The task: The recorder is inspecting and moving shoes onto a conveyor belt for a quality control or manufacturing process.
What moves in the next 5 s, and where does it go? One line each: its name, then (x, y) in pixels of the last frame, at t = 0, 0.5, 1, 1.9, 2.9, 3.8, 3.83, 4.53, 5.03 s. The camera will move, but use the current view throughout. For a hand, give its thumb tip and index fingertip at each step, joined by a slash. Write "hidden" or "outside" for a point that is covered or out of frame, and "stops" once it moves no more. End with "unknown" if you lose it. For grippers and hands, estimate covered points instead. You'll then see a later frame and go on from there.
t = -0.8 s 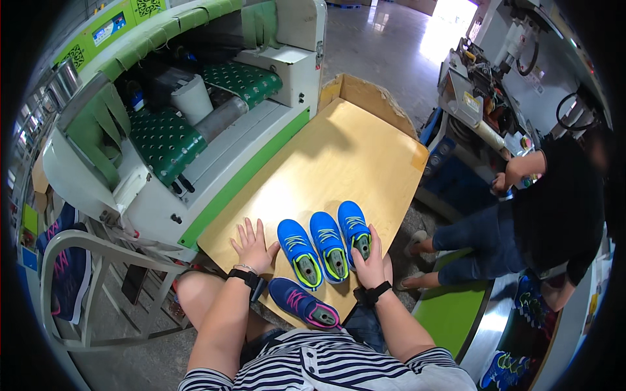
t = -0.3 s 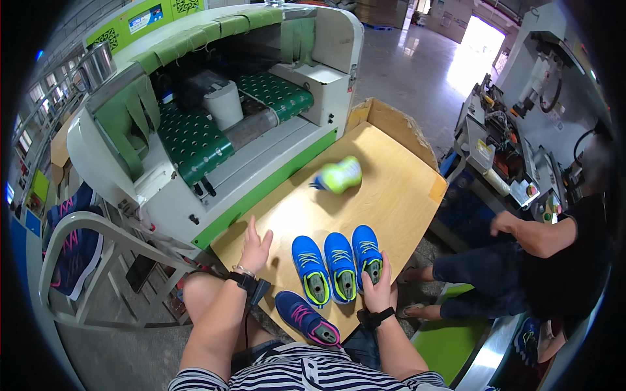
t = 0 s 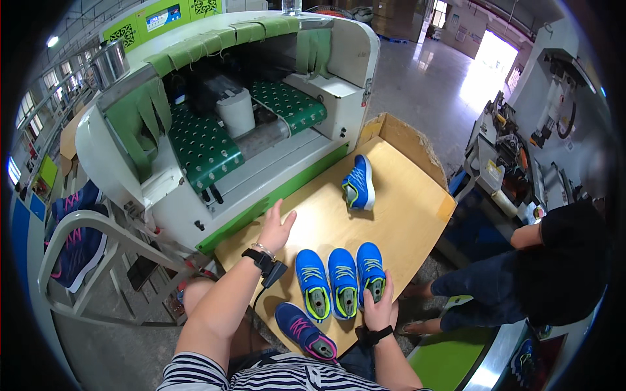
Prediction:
blue sneaker with lime trim: (359, 184) (369, 189) (335, 208) (204, 134) (183, 108) stops
blue sneaker with lime trim: (371, 273) (371, 273) (371, 273) (370, 272) (251, 86) stops
blue sneaker with lime trim: (342, 282) (342, 282) (342, 282) (342, 282) (342, 282) (342, 282) (342, 282) (342, 276) (315, 174)
blue sneaker with lime trim: hidden hidden hidden hidden (334, 187) (311, 227) (306, 227) (211, 146) (172, 116)
left hand: (294, 214)/(279, 200) (366, 199)/(356, 207) (325, 204)/(314, 200) (226, 143)/(188, 138) (279, 244)/(261, 218) (303, 245)/(338, 237) (295, 241)/(333, 234) (200, 162)/(237, 156) (239, 207)/(260, 202)
right hand: (367, 293)/(387, 274) (367, 297)/(388, 278) (364, 293)/(385, 274) (367, 291)/(387, 271) (300, 127)/(308, 101) (336, 264)/(350, 223) (336, 269)/(349, 228) (338, 304)/(363, 275) (350, 200)/(371, 173)

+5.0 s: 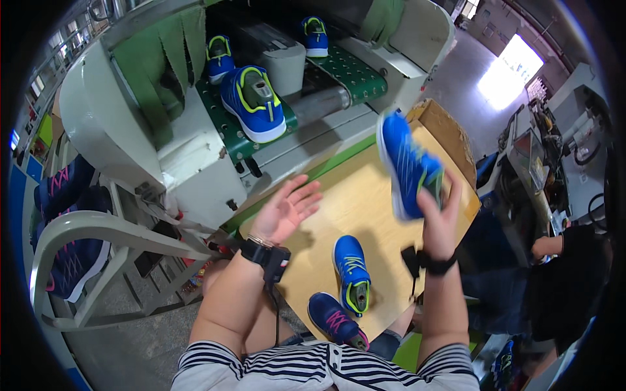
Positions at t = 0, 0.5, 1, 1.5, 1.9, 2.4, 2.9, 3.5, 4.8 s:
blue sneaker with lime trim: (409, 166) (335, 33) stops
blue sneaker with lime trim: (352, 274) (352, 274) (352, 274) (352, 274) (352, 274) (352, 274) (377, 266) (341, 37) (341, 37)
blue sneaker with lime trim: hidden hidden (403, 146) (412, 163) (423, 215) (354, 164) (256, 94) stops
blue sneaker with lime trim: hidden hidden hidden hidden hidden hidden hidden (427, 152) (354, 268)
left hand: (283, 181)/(305, 176) (294, 185)/(307, 180) (304, 194)/(315, 190) (312, 195)/(321, 192) (327, 203)/(341, 201) (320, 171)/(369, 170) (266, 151)/(302, 144) (294, 184)/(308, 178) (318, 207)/(321, 201)
right hand: (420, 193)/(440, 167) (332, 137)/(334, 102) (396, 260)/(397, 241) (380, 182)/(414, 158) (417, 228)/(432, 215) (370, 294)/(393, 255) (385, 277)/(404, 245) (350, 94)/(374, 62) (354, 285)/(363, 254)

